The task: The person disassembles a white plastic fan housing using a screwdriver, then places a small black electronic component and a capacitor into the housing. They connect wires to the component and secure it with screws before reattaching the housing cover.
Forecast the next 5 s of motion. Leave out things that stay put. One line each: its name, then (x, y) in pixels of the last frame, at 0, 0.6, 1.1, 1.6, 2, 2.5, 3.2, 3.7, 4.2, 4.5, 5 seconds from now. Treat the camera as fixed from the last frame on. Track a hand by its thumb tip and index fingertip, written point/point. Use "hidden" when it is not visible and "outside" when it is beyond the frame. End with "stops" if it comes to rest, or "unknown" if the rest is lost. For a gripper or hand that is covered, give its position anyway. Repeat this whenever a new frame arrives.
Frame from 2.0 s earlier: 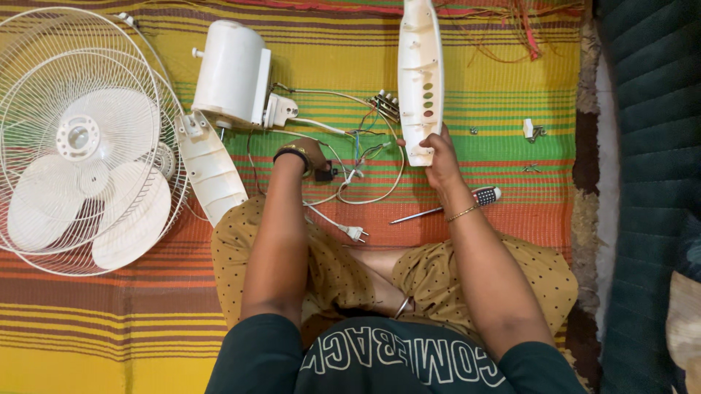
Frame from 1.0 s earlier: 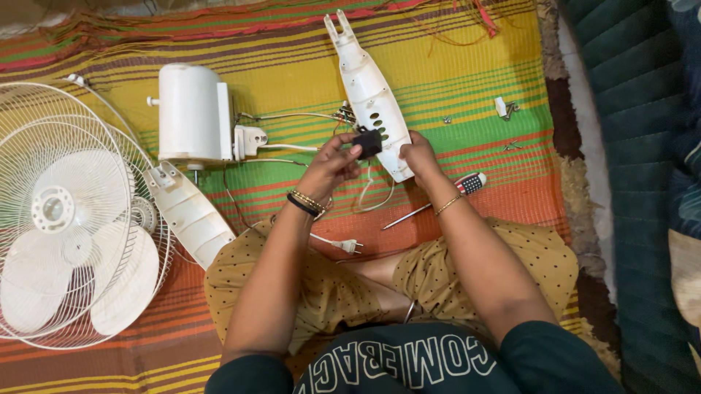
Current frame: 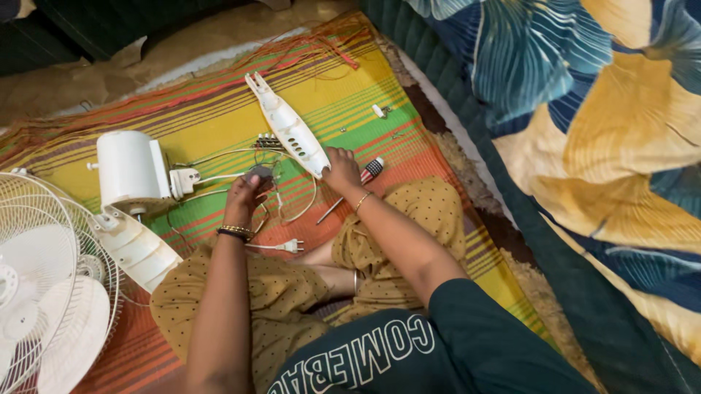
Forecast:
white plastic fan housing with button holes: (289, 128) (304, 137) (315, 148) (299, 142) (304, 138) (320, 169) (324, 180) stops
black box capacitor: (259, 175) (287, 183) (288, 162) (254, 140) (235, 157) (262, 160) (291, 153) (290, 129) (299, 136) (297, 147) (298, 151)
push-button switch assembly: (268, 142) (268, 142) (268, 142) (268, 142) (268, 142) (268, 142) (268, 142) (270, 159) (262, 149) (266, 144) (259, 146)
left hand: (255, 178)/(258, 176) (287, 183)/(273, 189) (281, 148)/(272, 170) (243, 138)/(243, 153) (233, 171)/(228, 171) (260, 175)/(253, 172) (287, 174)/(273, 155) (291, 180)/(283, 167) (274, 155)/(275, 149) (277, 150)/(277, 145) (277, 151)/(279, 146)
right hand: (326, 168)/(328, 149) (322, 180)/(322, 173) (360, 145)/(355, 136) (332, 166)/(333, 156) (335, 172)/(338, 162) (363, 180)/(362, 173) (293, 163)/(292, 146) (289, 140)/(289, 118) (295, 144)/(301, 128) (303, 152)/(300, 142) (305, 146)/(302, 144)

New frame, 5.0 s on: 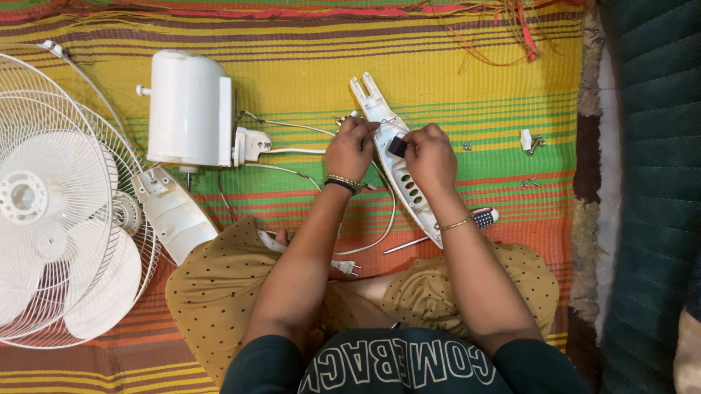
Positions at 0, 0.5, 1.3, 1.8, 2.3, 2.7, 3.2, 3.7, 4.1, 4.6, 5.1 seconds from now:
black box capacitor: (399, 147) (410, 148) (424, 128) (400, 141) (396, 144) (395, 144) (397, 145) (400, 146) (398, 147) (400, 153) (396, 144)
push-button switch assembly: (350, 120) (353, 126) (353, 126) (361, 128) (354, 126) (353, 126) (356, 124) (357, 131) (357, 131) (328, 99) (331, 104)
left hand: (370, 135)/(377, 127) (395, 158)/(401, 130) (403, 153)/(398, 139) (370, 138)/(368, 124) (371, 144)/(378, 139) (376, 148)/(381, 143) (368, 137)/(371, 130) (343, 130)/(342, 125) (349, 128)/(344, 130) (330, 106)/(335, 104) (335, 125)/(339, 115)
right hand: (411, 146)/(408, 140) (420, 139)/(417, 136) (421, 126)/(429, 112) (394, 144)/(403, 127) (391, 146)/(399, 131) (390, 151)/(396, 133) (398, 154)/(398, 131) (400, 145)/(400, 130) (402, 138)/(406, 125) (397, 144)/(405, 125) (393, 161)/(397, 126)

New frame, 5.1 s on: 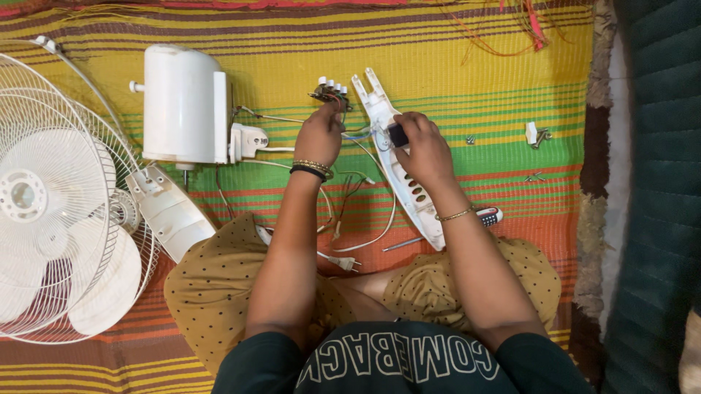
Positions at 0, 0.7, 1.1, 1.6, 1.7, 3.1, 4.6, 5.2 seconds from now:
white plastic fan housing with button holes: (399, 162) (399, 162) (399, 162) (399, 162) (399, 162) (399, 162) (380, 219) (364, 200)
black box capacitor: (398, 135) (375, 121) stops
push-button switch assembly: (331, 94) (352, 140) (356, 143) (353, 159) (354, 162) (402, 143) (381, 182) (358, 210)
left hand: (336, 115)/(340, 105) (358, 164)/(348, 158) (357, 159)/(346, 152) (359, 137)/(354, 143) (358, 133)/(356, 142) (353, 97)/(331, 97) (368, 187)/(362, 171) (369, 221)/(363, 189)
right hand: (395, 152)/(399, 117) (420, 148)/(442, 113) (443, 188)/(459, 161) (458, 258)/(449, 252) (456, 195)/(442, 187) (406, 156)/(403, 139) (414, 217)/(420, 202) (407, 202)/(413, 193)

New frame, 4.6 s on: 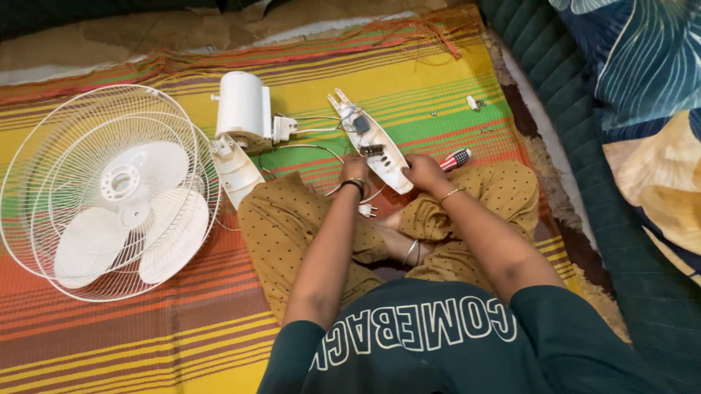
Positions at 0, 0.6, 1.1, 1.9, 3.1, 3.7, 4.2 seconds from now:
white plastic fan housing with button holes: (372, 142) (362, 137) (355, 134) (363, 131) (350, 108) (351, 100) (352, 100)
push-button switch assembly: (372, 150) (358, 146) (351, 144) (367, 149) (363, 146) (363, 142) (363, 135)
left hand: (364, 152)/(359, 149) (365, 142)/(358, 128) (361, 166)/(358, 158) (358, 153)/(358, 143) (363, 133)/(348, 143) (357, 128)/(351, 136) (362, 128)/(347, 128)
right hand: (402, 169)/(404, 161) (394, 161)/(398, 159) (382, 159)/(388, 158) (379, 155)/(385, 155) (373, 143)/(374, 131) (373, 139)/(376, 125) (373, 137)/(376, 126)

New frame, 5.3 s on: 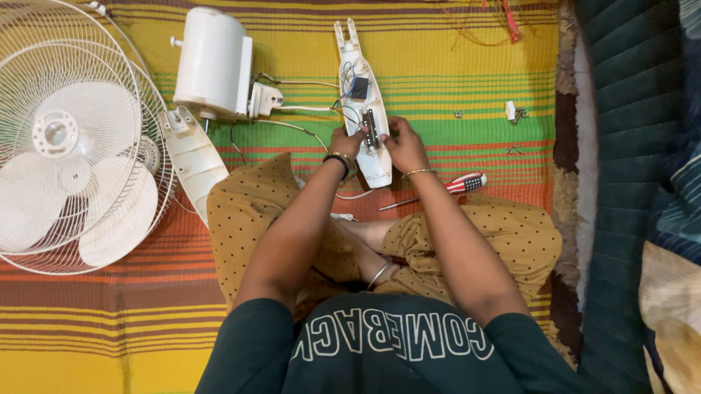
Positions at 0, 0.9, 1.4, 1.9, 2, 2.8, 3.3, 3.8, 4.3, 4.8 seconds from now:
white plastic fan housing with button holes: (365, 107) (364, 105) (363, 113) (364, 116) (366, 119) (363, 132) stops
push-button switch assembly: (370, 129) (368, 126) (368, 136) (369, 139) (371, 142) (372, 156) stops
left hand: (366, 130)/(358, 132) (363, 125)/(356, 135) (364, 121)/(352, 136) (360, 122)/(355, 143) (364, 125)/(352, 138) (363, 139)/(354, 146) (361, 140)/(354, 143) (360, 139)/(358, 144) (362, 139)/(354, 144) (366, 139)/(350, 143)
right hand: (383, 135)/(391, 119) (371, 144)/(377, 127) (370, 151)/(377, 139) (382, 141)/(380, 119) (383, 144)/(379, 116) (385, 154)/(370, 131) (383, 154)/(368, 131) (383, 154)/(366, 132) (372, 143)/(368, 131) (374, 146)/(370, 126)

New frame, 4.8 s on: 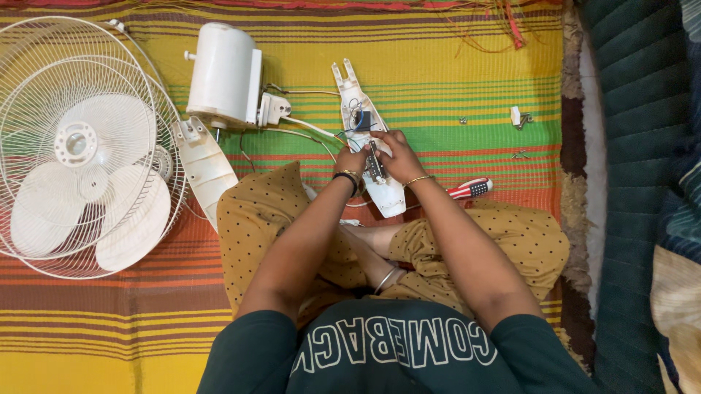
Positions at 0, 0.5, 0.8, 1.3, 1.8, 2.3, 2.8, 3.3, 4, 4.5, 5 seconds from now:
small metal screw: hidden hidden hidden hidden hidden hidden hidden (462, 122) (433, 105) (373, 139) hidden
right hand: (376, 154)/(372, 134) (377, 155)/(367, 136) (377, 158)/(366, 140) (377, 157)/(367, 138) (377, 156)/(372, 127) (559, 69)/(566, 53) (468, 121)/(469, 118) (468, 121)/(468, 119) (437, 108)/(439, 104) (375, 140)/(375, 134) (375, 137)/(376, 135)

